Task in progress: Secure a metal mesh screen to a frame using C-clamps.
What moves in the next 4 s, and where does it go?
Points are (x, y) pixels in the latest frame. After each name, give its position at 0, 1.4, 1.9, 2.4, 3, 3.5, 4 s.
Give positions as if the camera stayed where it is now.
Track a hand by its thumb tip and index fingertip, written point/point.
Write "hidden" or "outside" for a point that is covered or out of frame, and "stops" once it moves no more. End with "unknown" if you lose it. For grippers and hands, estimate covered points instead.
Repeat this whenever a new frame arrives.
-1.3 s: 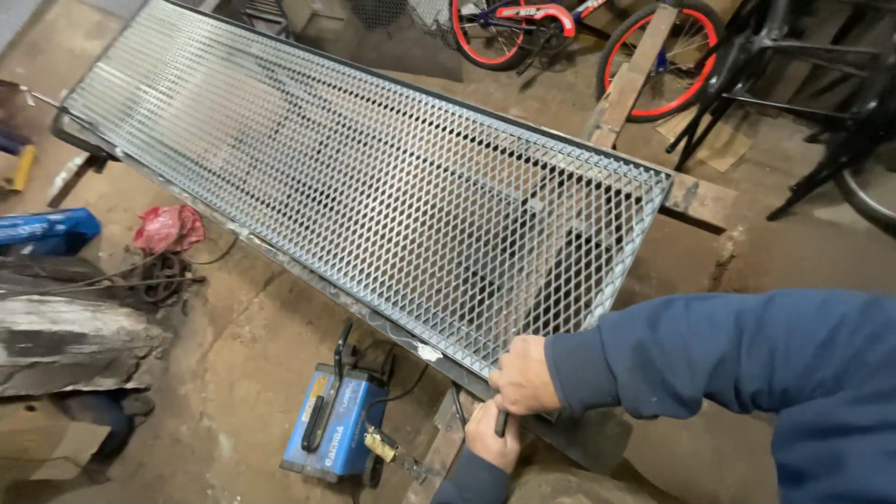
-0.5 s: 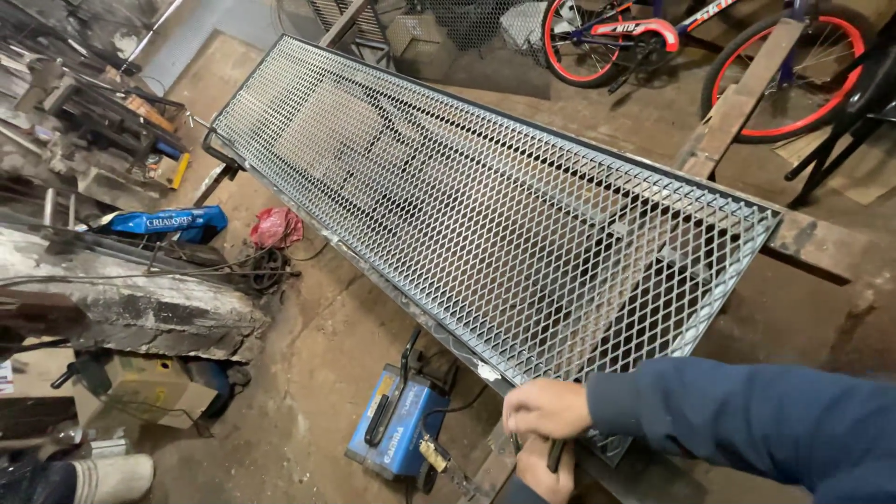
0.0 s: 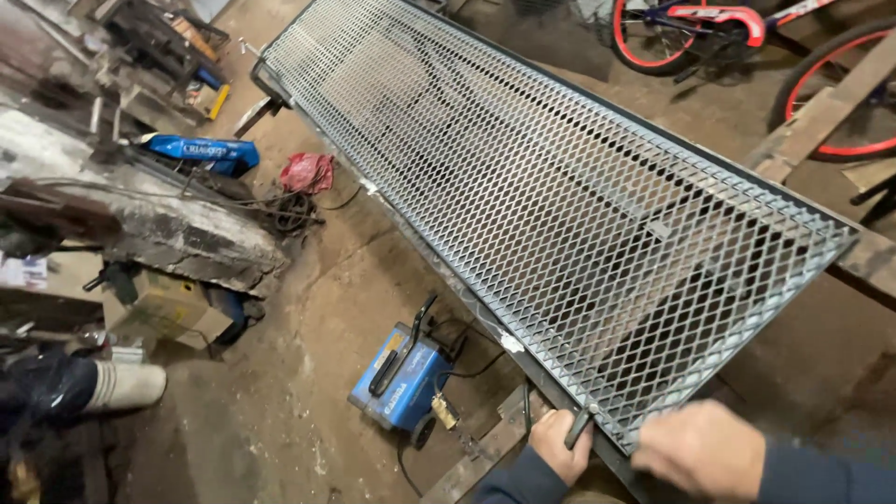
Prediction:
dark C-clamp with steel screw: (578, 426) (575, 423) (587, 434) (598, 450) (596, 465) stops
left hand: (587, 424)/(573, 431) (589, 424)/(579, 429) (592, 440)/(594, 416) (612, 452)/(613, 425) (602, 465)/(605, 448) stops
right hand: (637, 450)/(656, 440) (617, 419)/(656, 393) (593, 449)/(580, 443) (610, 462)/(621, 458) outside/(585, 466) outside/(596, 470) outside/(601, 468)

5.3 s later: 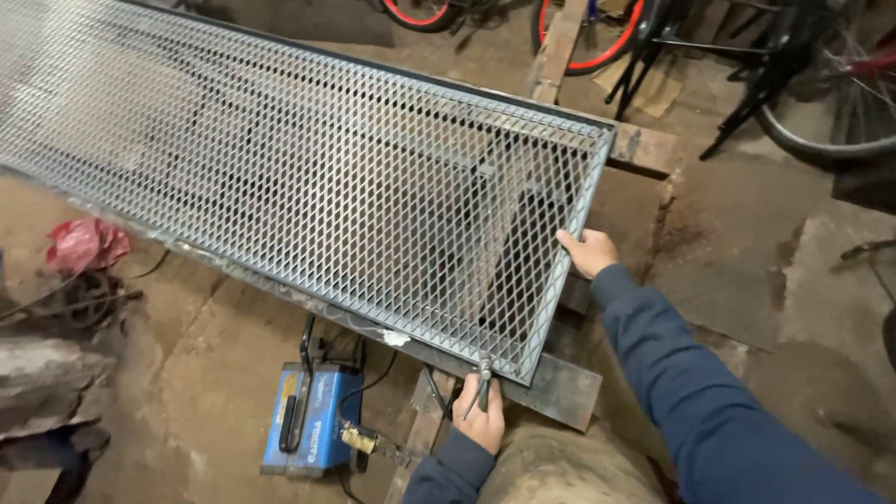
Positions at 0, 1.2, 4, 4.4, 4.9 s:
dark C-clamp with steel screw: (484, 384) (569, 338) stops
left hand: (492, 384)/(488, 393) outside unknown
right hand: (559, 233)/(567, 240) (349, 411)/(329, 388) outside outside outside

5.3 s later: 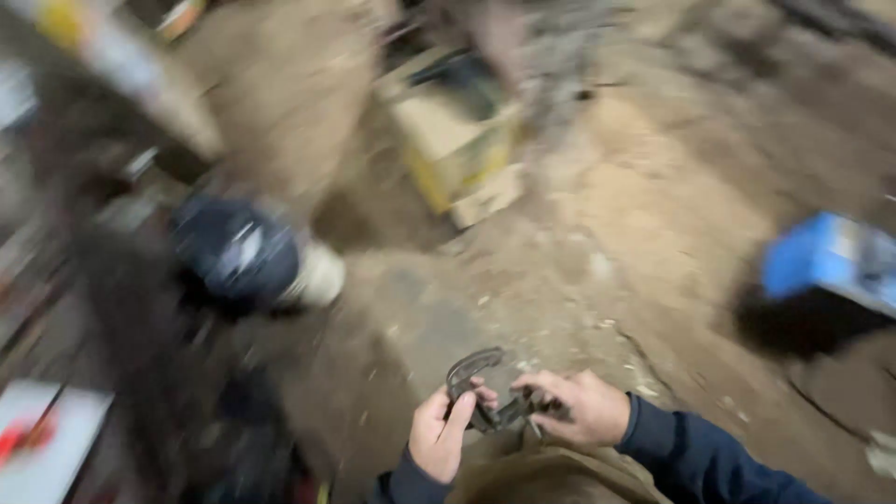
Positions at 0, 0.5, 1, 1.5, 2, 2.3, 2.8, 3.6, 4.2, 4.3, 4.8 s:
dark gray C-clamp with long screw: (479, 392) (543, 300) (795, 215) outside outside outside outside outside outside outside outside
left hand: (466, 397)/(479, 385) (536, 271)/(550, 274) (778, 172)/(780, 183) outside outside outside outside outside outside outside outside
right hand: (534, 417)/(512, 380) (554, 342)/(580, 302) (847, 227)/(862, 210) outside outside outside outside outside outside outside outside

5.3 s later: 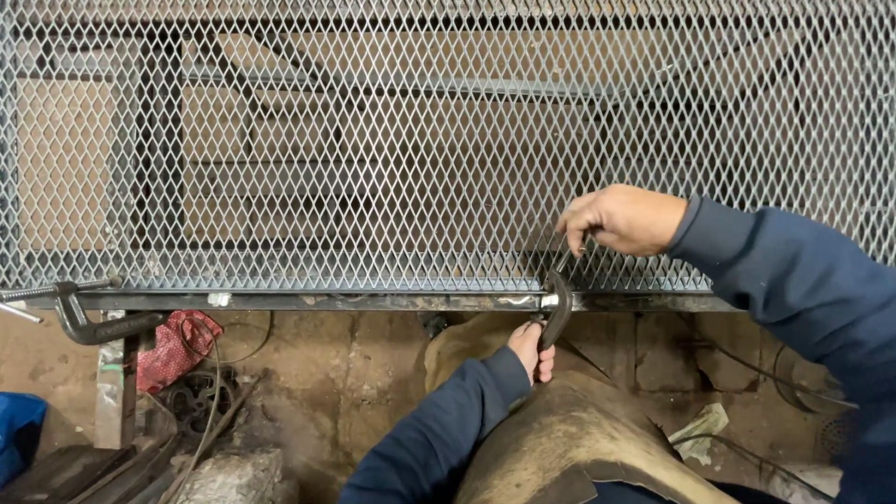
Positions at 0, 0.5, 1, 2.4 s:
left hand: (540, 322)/(549, 332) (544, 320)/(550, 334) (540, 318)/(548, 328) (574, 330)/(570, 319)
right hand: (593, 240)/(570, 243) (582, 248)/(577, 226) (600, 244)/(575, 259) (606, 299)/(585, 288)

